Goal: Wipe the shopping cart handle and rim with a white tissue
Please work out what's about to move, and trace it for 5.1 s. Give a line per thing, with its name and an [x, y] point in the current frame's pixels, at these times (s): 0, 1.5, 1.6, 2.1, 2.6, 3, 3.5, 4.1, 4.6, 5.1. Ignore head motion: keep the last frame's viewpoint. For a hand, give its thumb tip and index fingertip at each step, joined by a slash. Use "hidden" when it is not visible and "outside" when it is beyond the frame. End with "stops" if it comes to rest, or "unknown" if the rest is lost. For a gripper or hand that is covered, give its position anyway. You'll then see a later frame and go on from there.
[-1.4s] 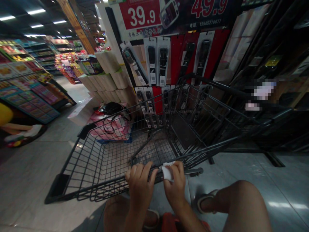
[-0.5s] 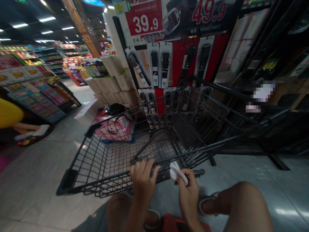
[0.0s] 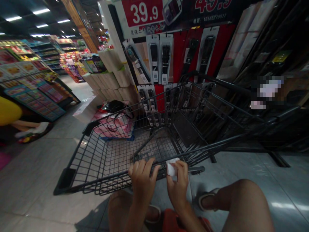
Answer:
white tissue: [172, 168] [172, 169] [172, 169] [177, 171] [179, 168] [170, 169] [175, 175] [164, 171] [166, 175] [161, 170]
left hand: [157, 164]/[153, 161] [157, 164]/[154, 160] [157, 164]/[154, 160] [157, 164]/[154, 159] [157, 182]/[156, 174] [153, 175]/[150, 171] [154, 175]/[153, 170] [153, 175]/[153, 171] stops
right hand: [171, 171]/[170, 165] [170, 167]/[167, 168] [170, 167]/[168, 169] [176, 174]/[175, 176] [177, 171]/[177, 165] [169, 169]/[166, 167] [173, 177]/[171, 174] [164, 172]/[161, 169] [167, 178]/[163, 176] [158, 169]/[156, 172]

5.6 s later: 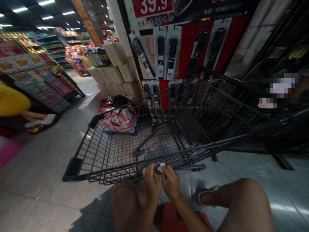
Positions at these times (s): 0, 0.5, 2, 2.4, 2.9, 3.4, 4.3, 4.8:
white tissue: [161, 167] [175, 164] [185, 160] [183, 161] [179, 163] [181, 164] [173, 164] [174, 166]
right hand: [164, 171]/[159, 168] [177, 169]/[174, 165] [183, 162]/[184, 157] [179, 158]/[179, 157] [176, 162]/[177, 161] [178, 166]/[180, 161] [170, 163]/[170, 164] [172, 168]/[172, 166]

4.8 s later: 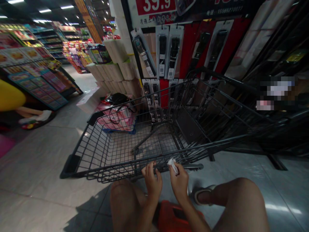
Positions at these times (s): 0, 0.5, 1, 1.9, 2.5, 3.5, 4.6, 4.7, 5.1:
white tissue: [173, 165] [173, 162] [167, 163] [169, 171] [165, 165] [161, 168] [165, 168] [164, 168] [161, 169]
right hand: [171, 166]/[171, 165] [169, 160]/[168, 160] [165, 161]/[164, 163] [167, 171]/[166, 168] [162, 162]/[159, 164] [162, 169]/[158, 165] [163, 166]/[161, 170] [162, 167]/[161, 170] [160, 168]/[158, 171]

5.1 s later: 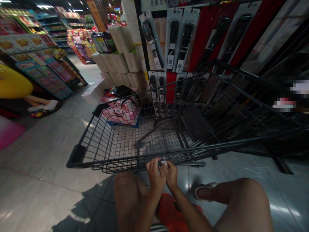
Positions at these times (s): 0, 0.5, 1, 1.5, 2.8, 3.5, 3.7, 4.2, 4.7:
white tissue: [165, 164] [169, 166] [178, 163] [172, 163] [180, 163] [179, 162] [175, 163] [175, 164] [187, 163]
right hand: [163, 163]/[161, 166] [169, 166]/[169, 163] [176, 161]/[177, 160] [171, 161]/[170, 161] [178, 160]/[178, 160] [176, 159]/[175, 161] [173, 160]/[173, 163] [174, 163]/[174, 164] [184, 160]/[184, 161]

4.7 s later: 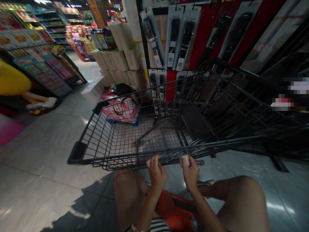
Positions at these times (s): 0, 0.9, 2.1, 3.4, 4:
white tissue: [186, 160] [182, 159] [188, 160] [193, 168] [195, 158]
right hand: [183, 157]/[183, 158] [180, 156]/[180, 158] [186, 157]/[188, 156] [190, 166]/[193, 166] [193, 154]/[193, 155]

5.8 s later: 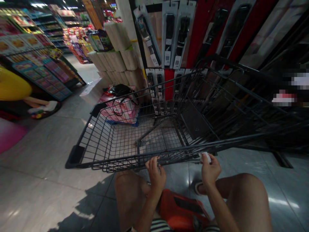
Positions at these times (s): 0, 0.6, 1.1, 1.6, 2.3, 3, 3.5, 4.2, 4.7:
white tissue: [205, 157] [197, 159] [193, 163] [206, 156] [195, 157] [189, 157] [192, 156] [186, 157] [186, 159]
right hand: [204, 153]/[205, 154] [196, 155]/[197, 156] [192, 161]/[193, 163] [206, 153]/[208, 153] [195, 153]/[196, 155] [189, 151]/[190, 157] [190, 154]/[191, 154] [185, 155]/[185, 157] [186, 158]/[186, 159]

